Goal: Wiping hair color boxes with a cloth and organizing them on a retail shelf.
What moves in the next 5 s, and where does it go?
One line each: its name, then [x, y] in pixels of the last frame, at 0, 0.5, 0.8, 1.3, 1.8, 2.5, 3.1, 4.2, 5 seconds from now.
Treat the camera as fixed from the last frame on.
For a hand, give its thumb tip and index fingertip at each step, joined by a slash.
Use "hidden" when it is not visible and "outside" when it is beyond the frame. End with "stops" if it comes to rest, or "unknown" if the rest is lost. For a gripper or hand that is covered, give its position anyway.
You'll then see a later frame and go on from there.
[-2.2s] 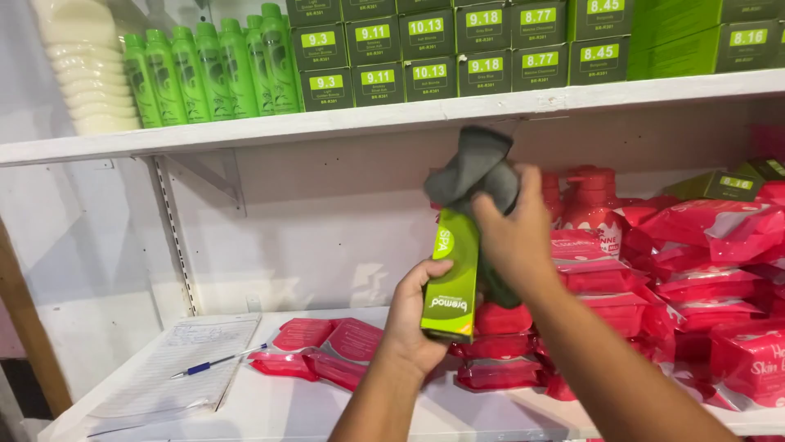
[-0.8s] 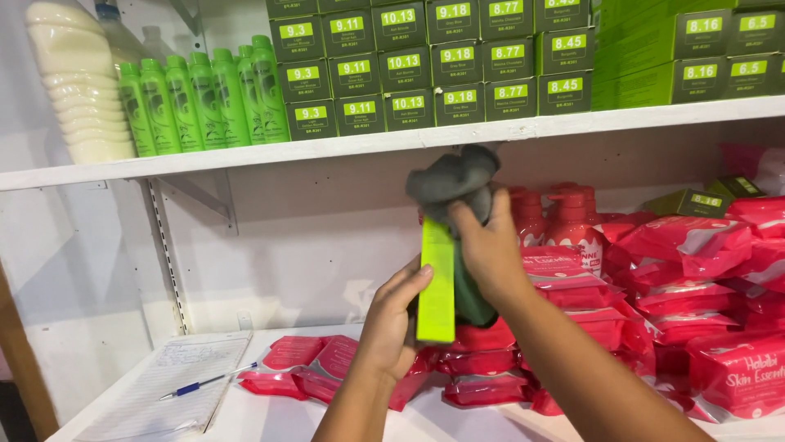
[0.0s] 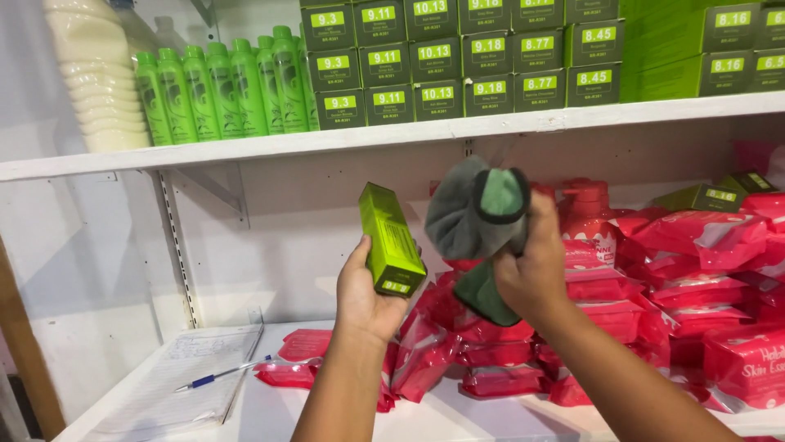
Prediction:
gray and green cloth: [478, 227] [486, 259] [478, 278] stops
green hair color box: [390, 239] [406, 250] [431, 231] [456, 223] [556, 162] outside outside outside outside
left hand: [367, 237]/[394, 226] [387, 250]/[413, 248] [440, 255]/[402, 227] [485, 273]/[433, 238] [572, 258]/[513, 158] [756, 116]/outside outside [699, 4]/outside outside/[574, 32]
right hand: [501, 238]/[513, 187] [469, 274]/[451, 237] [449, 239]/[449, 216] [467, 259]/[462, 221] [549, 188]/[551, 140] [742, 44]/[729, 10] outside [685, 53]/outside [679, 62]/outside

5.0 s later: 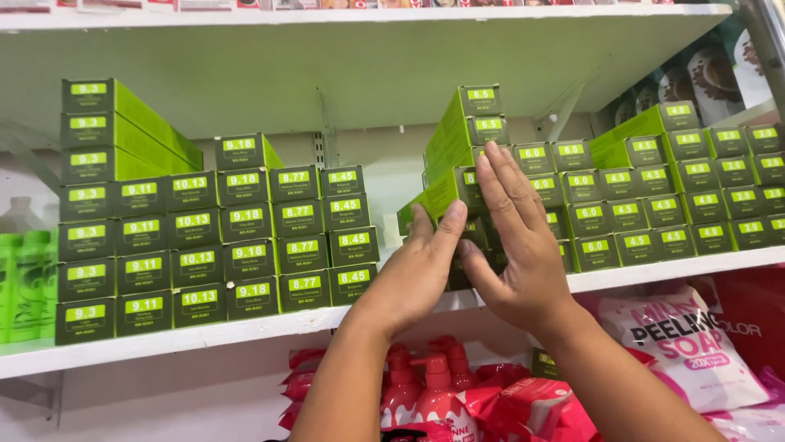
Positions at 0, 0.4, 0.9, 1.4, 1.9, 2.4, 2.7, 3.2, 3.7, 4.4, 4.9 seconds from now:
green hair color box: [446, 190] [438, 202] [435, 202] [431, 204] [429, 207] [430, 208] [447, 209] [459, 202] stops
green hair color box: [545, 363] [545, 363] [545, 363] [545, 363] [545, 363] [545, 363] [545, 363] [545, 363] [545, 363] [538, 353] [524, 356]
left hand: [456, 203]/[410, 210] [440, 211]/[436, 205] [438, 210]/[424, 207] [440, 211]/[411, 215] [446, 222]/[409, 213] [451, 224]/[412, 214] [454, 232]/[415, 206] [506, 333]/[490, 277] [533, 371]/[505, 322] [516, 376]/[479, 337] [548, 399]/[486, 365]
right hand: [466, 247]/[482, 160] [459, 254]/[467, 172] [456, 252]/[457, 182] [462, 249]/[452, 191] [460, 256]/[445, 210] [463, 256]/[448, 211] [468, 261]/[459, 210] [561, 332]/[554, 268] [564, 388]/[553, 352] [538, 370]/[530, 325] [514, 367]/[527, 342]

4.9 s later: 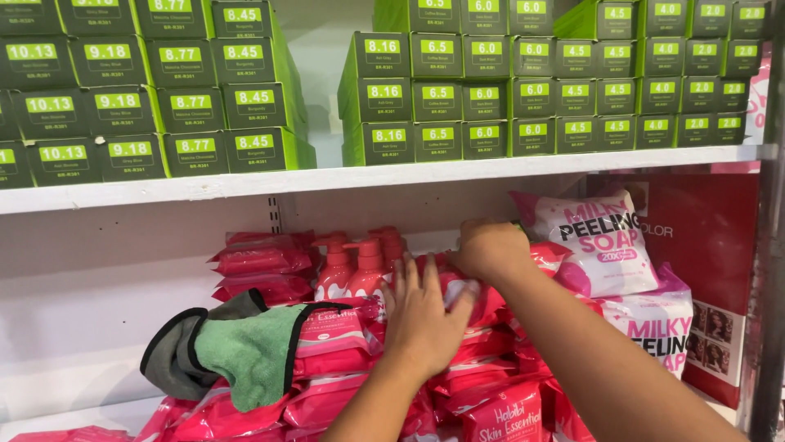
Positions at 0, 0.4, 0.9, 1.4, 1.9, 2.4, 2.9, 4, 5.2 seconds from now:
gray and green cloth: [231, 350] [231, 350] [231, 350] [231, 350] [255, 368] [259, 331] [87, 372] [281, 328] [132, 365]
green hair color box: [461, 249] [463, 252] [451, 250] [336, 280] [203, 321] [163, 358] [203, 284] [208, 385] [207, 359]
left hand: [472, 286]/[423, 255] [479, 300]/[434, 265] [426, 297]/[404, 253] [339, 293]/[357, 276] [178, 341]/[214, 329] [130, 372]/[177, 357] [164, 343]/[223, 327] [181, 398]/[228, 368] [155, 350]/[209, 309]
right hand: [452, 260]/[470, 238] [454, 252]/[476, 248] [442, 263]/[469, 239] [347, 373]/[366, 326] [263, 368]/[269, 333] [266, 349]/[265, 304] [118, 425]/[102, 322] [260, 274]/[283, 233] [187, 356]/[184, 307]

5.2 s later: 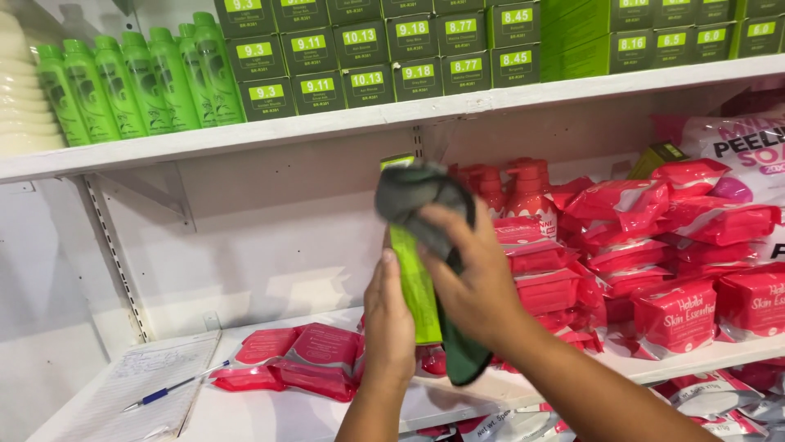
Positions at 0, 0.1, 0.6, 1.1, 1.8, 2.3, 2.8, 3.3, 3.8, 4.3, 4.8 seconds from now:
gray and green cloth: [435, 239] [418, 262] [403, 298] [415, 225] [442, 286] [377, 254] stops
green hair color box: [412, 264] [396, 232] [365, 242] [343, 256] [374, 253] [410, 231] [481, 210] [554, 92] outside outside outside
left hand: [385, 252]/[398, 228] [376, 251]/[400, 234] [348, 251]/[383, 235] [315, 259]/[337, 242] [354, 252]/[379, 240] [395, 244]/[408, 233] [460, 232]/[432, 205] [543, 158]/[522, 72] [573, 49]/outside outside [581, 33]/outside
right hand: [426, 251]/[427, 210] [421, 292]/[414, 251] [440, 312]/[430, 306] [419, 246]/[401, 211] [402, 250]/[395, 244] [436, 277]/[441, 225] [512, 270]/[528, 221] [562, 171]/[602, 112] [606, 38]/outside outside outside

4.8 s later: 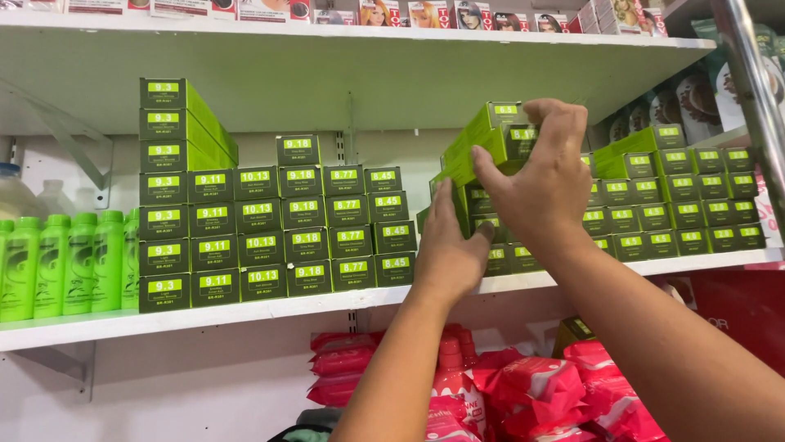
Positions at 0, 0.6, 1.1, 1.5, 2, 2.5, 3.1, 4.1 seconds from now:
green hair color box: [491, 150] [483, 154] [472, 155] [462, 165] [461, 163] [460, 166] [458, 168] [480, 160]
left hand: [487, 228]/[440, 180] [495, 241]/[445, 179] [484, 243]/[440, 178] [480, 242]/[439, 179] [480, 239]/[441, 168] [479, 236]/[441, 171] [482, 238]/[444, 174] [499, 309]/[499, 254]
right hand: [480, 154]/[530, 112] [505, 184]/[528, 133] [505, 194]/[502, 135] [504, 196]/[485, 149] [490, 212]/[484, 173] [486, 213]/[478, 175] [490, 216]/[478, 181] [528, 288]/[520, 234]

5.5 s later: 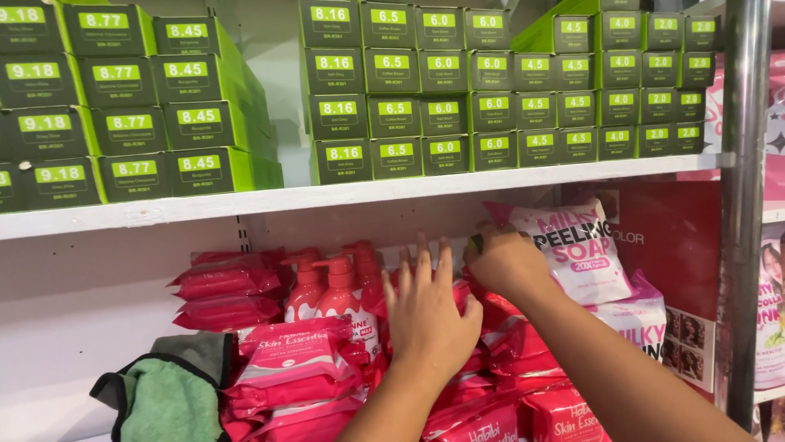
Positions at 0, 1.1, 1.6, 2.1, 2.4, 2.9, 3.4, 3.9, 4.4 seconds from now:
gray and green cloth: [166, 393] [166, 393] [166, 393] [166, 393] [226, 429] [210, 395] [115, 377] [72, 401] [191, 357]
green hair color box: [476, 246] [429, 253] [347, 285] [228, 316] [158, 345] [135, 355] [137, 328] [180, 292] [165, 421]
left hand: [472, 299]/[438, 238] [411, 255]/[420, 271] [335, 304]/[347, 290] [192, 358]/[224, 326] [114, 392]/[158, 356] [94, 406]/[144, 359] [120, 376]/[174, 345] [153, 388]/[187, 358] [130, 434]/[182, 382]
right hand: [467, 248]/[483, 228] [442, 307]/[428, 281] [370, 368]/[359, 330] [271, 410]/[266, 344] [194, 422]/[201, 346] [211, 384]/[197, 310] [68, 438]/[74, 350] outside [159, 329]/[149, 264]

